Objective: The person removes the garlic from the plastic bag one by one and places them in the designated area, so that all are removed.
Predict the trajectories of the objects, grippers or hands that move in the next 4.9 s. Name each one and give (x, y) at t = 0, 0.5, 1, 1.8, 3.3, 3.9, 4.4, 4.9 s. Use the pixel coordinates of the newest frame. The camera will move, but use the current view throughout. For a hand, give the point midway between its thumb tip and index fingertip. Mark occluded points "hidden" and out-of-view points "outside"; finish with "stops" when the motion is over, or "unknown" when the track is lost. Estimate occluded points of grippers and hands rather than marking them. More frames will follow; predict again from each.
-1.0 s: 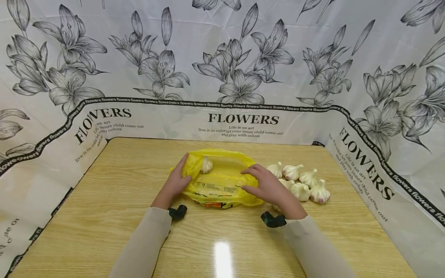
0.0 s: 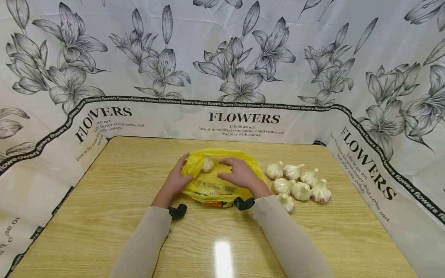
white garlic bulb: (207, 164) (207, 164) (207, 164) (208, 163) (211, 169) (217, 170) (223, 173) (236, 175)
right hand: (225, 168) (220, 164) (216, 163) (212, 162) (216, 170) (222, 170) (229, 173) (241, 175)

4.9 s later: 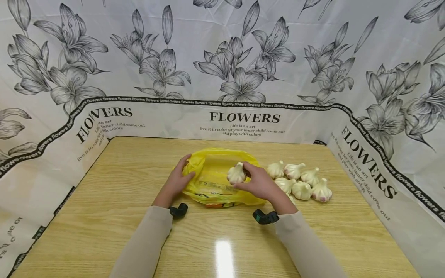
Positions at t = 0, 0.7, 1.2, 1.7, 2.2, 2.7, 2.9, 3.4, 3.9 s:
white garlic bulb: (236, 175) (259, 180) (277, 181) (295, 186) (307, 195) (311, 204) (310, 207) (307, 208) hidden
right hand: (242, 174) (263, 182) (280, 183) (299, 186) (311, 196) (314, 204) (313, 207) (312, 208) unknown

